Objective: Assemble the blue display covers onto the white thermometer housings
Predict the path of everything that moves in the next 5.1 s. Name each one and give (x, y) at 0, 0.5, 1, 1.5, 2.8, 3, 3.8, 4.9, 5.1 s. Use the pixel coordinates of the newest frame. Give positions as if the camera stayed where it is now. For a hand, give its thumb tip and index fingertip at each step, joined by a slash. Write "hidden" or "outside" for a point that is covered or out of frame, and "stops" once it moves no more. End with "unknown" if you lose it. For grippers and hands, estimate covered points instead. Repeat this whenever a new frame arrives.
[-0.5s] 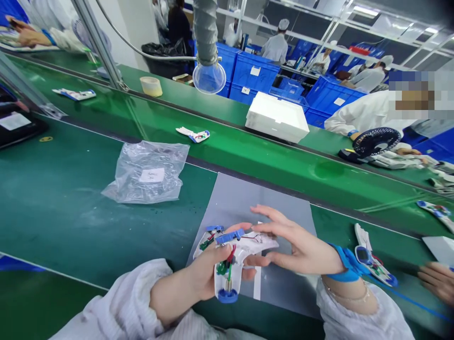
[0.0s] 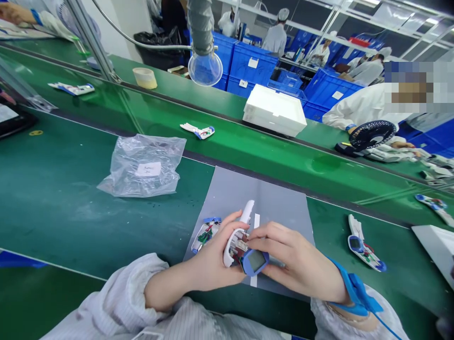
white thermometer housing with blue display cover: (241, 246) (231, 260) (230, 261) (232, 263) (239, 244) (239, 245) (240, 247) (350, 219) (350, 219)
white thermometer housing with blue display cover: (199, 131) (199, 131) (199, 131) (199, 131) (199, 131) (199, 131) (199, 131) (199, 131) (282, 151)
left hand: (246, 273)/(250, 230) (240, 274)/(254, 245) (241, 270)/(253, 241) (243, 276)/(256, 247) (259, 295)/(249, 231) (261, 287)/(252, 235) (253, 278)/(254, 230) (254, 264)/(259, 248) (251, 253)/(255, 244)
right hand: (259, 259)/(244, 248) (255, 272)/(250, 254) (255, 269)/(249, 261) (260, 264)/(257, 264) (255, 255)/(249, 245) (249, 255)/(247, 249) (247, 257)/(249, 250) (303, 184)/(301, 173) (288, 164)/(281, 159)

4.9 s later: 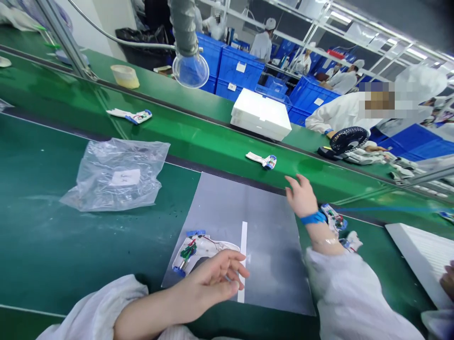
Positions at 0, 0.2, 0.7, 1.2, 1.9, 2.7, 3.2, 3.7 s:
white thermometer housing with blue display cover: (262, 161) (266, 161) (232, 264) (215, 298) (215, 293) (216, 298) (218, 290) (222, 271)
left hand: (237, 284)/(244, 262) (234, 270)/(240, 257) (232, 309)/(223, 231) (220, 315)/(247, 268) (227, 305)/(245, 262) (235, 326)/(252, 279) (235, 300)/(247, 264) (237, 315)/(236, 253)
right hand: (289, 189)/(287, 179) (275, 169)/(268, 164) (257, 265)/(253, 243) (241, 302)/(230, 272) (241, 299)/(238, 293) (242, 282)/(241, 286) (244, 273)/(239, 276) (248, 271)/(242, 255)

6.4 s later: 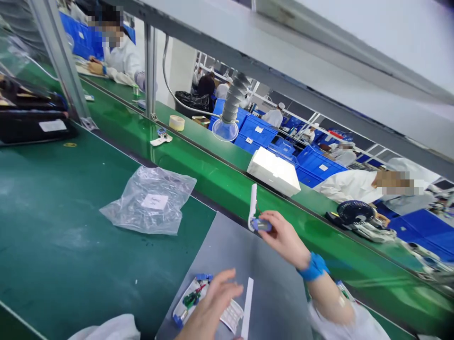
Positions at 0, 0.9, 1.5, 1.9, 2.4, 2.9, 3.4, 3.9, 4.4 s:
white thermometer housing with blue display cover: (255, 213) outside outside (224, 339) (228, 338) outside (239, 331) (237, 315) (241, 324)
left hand: (240, 339)/(243, 289) outside/(249, 338) outside/(249, 330) outside/(247, 331) outside/(247, 328) outside outside/(249, 322) outside/(241, 306) outside/(246, 307)
right hand: (260, 229)/(257, 220) outside outside outside outside outside outside (238, 329)/(232, 317) (240, 339)/(238, 330)

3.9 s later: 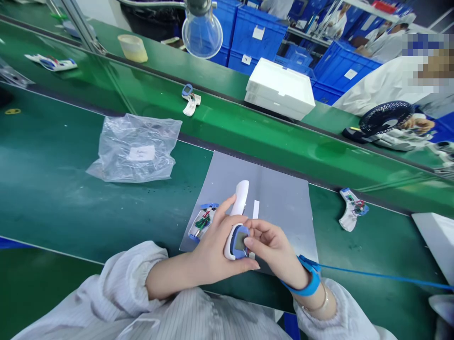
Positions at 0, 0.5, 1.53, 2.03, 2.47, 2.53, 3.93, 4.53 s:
white thermometer housing with blue display cover: (238, 230) (241, 235) (387, 250) hidden hidden hidden hidden hidden
white thermometer housing with blue display cover: (191, 100) (191, 100) (191, 100) (191, 100) (215, 93) (210, 96) (230, 268) (225, 253)
left hand: (259, 272)/(248, 222) (254, 266)/(252, 222) (250, 286)/(266, 255) unknown
right hand: (246, 238)/(241, 230) (247, 244)/(247, 238) (381, 224)/(377, 222) (236, 131)/(238, 125) (236, 126)/(235, 131) (242, 135)/(239, 141) (248, 274)/(241, 251) (253, 262)/(246, 255)

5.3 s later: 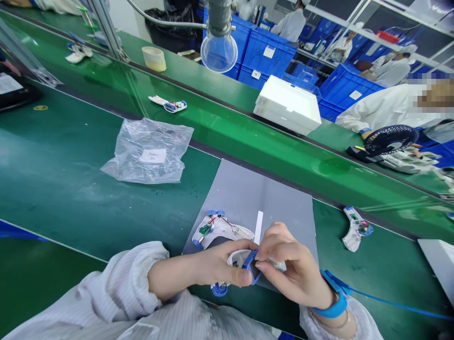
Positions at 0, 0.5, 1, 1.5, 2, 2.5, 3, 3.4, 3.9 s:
white thermometer housing with blue display cover: (240, 264) (239, 262) (244, 240) (247, 244) (244, 239) (245, 241) (248, 243) (248, 248) (243, 256)
left hand: (252, 280)/(262, 261) (251, 277)/(261, 255) (246, 265)/(255, 225) (254, 278)/(259, 229) (259, 288)/(251, 222) (260, 295)/(251, 220) (260, 284)/(254, 225) (251, 257)/(254, 226) (244, 231)/(253, 237)
right hand: (262, 261)/(270, 262) (265, 259)/(268, 269) (261, 241)/(256, 233) (256, 244)/(257, 235) (256, 249)/(255, 248) (261, 248)/(260, 250) (249, 248)/(252, 251) (259, 244)/(259, 247) (257, 261)/(250, 246)

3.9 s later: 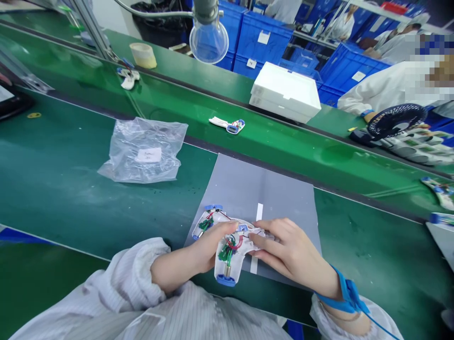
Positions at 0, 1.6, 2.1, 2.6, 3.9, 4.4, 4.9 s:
white thermometer housing with blue display cover: (234, 247) hidden hidden (381, 232) stops
white thermometer housing with blue display cover: (209, 220) (209, 220) (206, 222) (249, 240) (233, 252) (227, 256) (227, 258)

